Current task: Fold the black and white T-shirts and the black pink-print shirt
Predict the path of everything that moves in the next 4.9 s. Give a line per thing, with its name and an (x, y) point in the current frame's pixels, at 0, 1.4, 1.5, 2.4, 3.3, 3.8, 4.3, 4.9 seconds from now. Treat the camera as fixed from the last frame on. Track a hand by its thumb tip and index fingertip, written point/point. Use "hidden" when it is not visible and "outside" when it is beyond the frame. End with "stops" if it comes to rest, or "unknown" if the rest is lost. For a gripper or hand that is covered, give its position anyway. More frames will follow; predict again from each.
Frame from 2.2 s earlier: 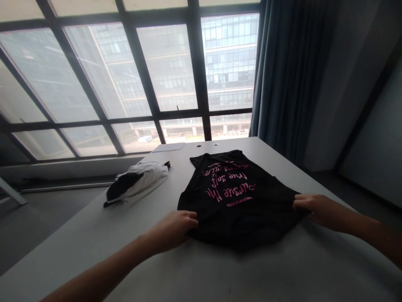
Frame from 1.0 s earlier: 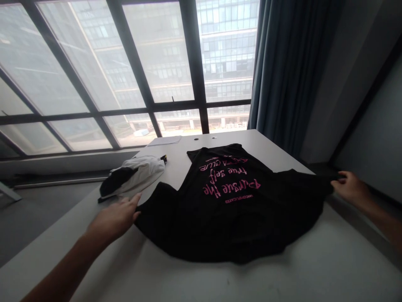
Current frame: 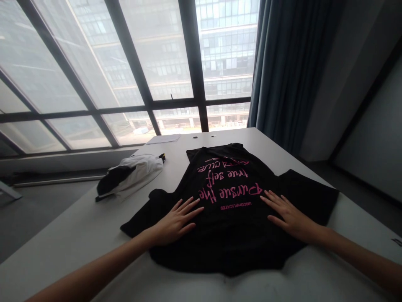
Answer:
black T-shirt with pink print: (230, 186) (230, 193) stops
left hand: (194, 225)/(204, 209) (186, 279)/(188, 288) (186, 283)/(190, 286) (192, 153)/(190, 152) (189, 144)/(188, 145) (201, 155)/(200, 151) (197, 155)/(195, 153) (210, 156)/(208, 152)
right hand: (269, 216)/(261, 197) (300, 271)/(297, 283) (302, 281)/(293, 284) (245, 148)/(245, 147) unknown

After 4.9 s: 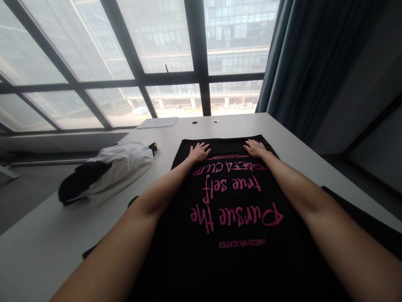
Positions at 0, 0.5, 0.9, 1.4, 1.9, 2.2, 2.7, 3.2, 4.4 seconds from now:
right hand: (244, 145)/(246, 142) (238, 142)/(241, 140) (248, 138)/(250, 136) (227, 143)/(231, 139) (224, 144)/(223, 142) (225, 143)/(228, 140) (253, 142)/(256, 140) (244, 150)/(244, 146) (381, 217)/(393, 225)

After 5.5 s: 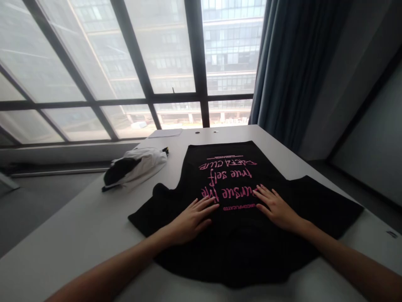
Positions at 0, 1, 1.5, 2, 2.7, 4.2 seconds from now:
left hand: (209, 218)/(218, 203) (168, 199)/(172, 188) (209, 210)/(213, 192) (236, 231)/(247, 211) (238, 240)/(253, 219) (238, 219)/(253, 208)
right hand: (257, 206)/(253, 191) (257, 209)/(251, 195) (254, 208)/(249, 192) (253, 206)/(248, 188) (250, 189)/(241, 191) (238, 169)/(236, 161)

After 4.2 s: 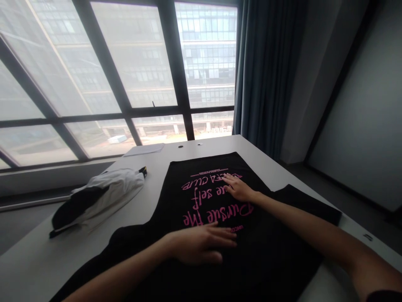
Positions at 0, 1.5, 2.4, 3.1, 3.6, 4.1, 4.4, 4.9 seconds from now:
left hand: (224, 255)/(240, 237) (211, 167)/(210, 162) (183, 165)/(179, 163) (206, 167)/(202, 163) (206, 168)/(202, 163) (201, 166)/(197, 163) (180, 166)/(176, 164) (191, 169)/(189, 163)
right hand: (223, 186)/(220, 177) (210, 166)/(209, 162) (226, 160)/(229, 157) (222, 158)/(225, 155) (226, 157)/(229, 155) (208, 169)/(209, 163) (222, 164)/(224, 160) (215, 171)/(215, 164)

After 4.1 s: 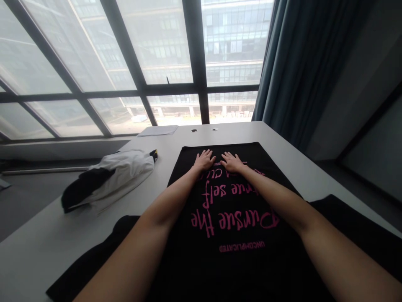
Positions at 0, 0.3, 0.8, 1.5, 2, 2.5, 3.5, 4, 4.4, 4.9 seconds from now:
left hand: (214, 156)/(210, 151) (192, 153)/(188, 149) (203, 158)/(201, 151) (206, 232)/(208, 208) outside/(236, 269) stops
right hand: (222, 160)/(224, 153) (240, 156)/(242, 151) (232, 164)/(232, 155) (253, 198)/(250, 183) (254, 244)/(245, 214) (253, 265)/(243, 233) (258, 268)/(249, 234) (257, 279)/(246, 242) (257, 277)/(248, 239) (258, 276)/(248, 239)

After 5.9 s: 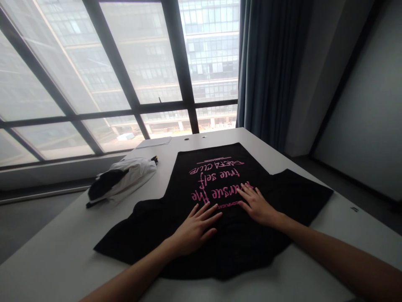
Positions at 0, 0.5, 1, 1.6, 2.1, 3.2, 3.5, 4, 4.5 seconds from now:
right hand: (238, 203)/(237, 190) (239, 206)/(236, 193) (239, 206)/(236, 192) (235, 211)/(230, 197) unknown

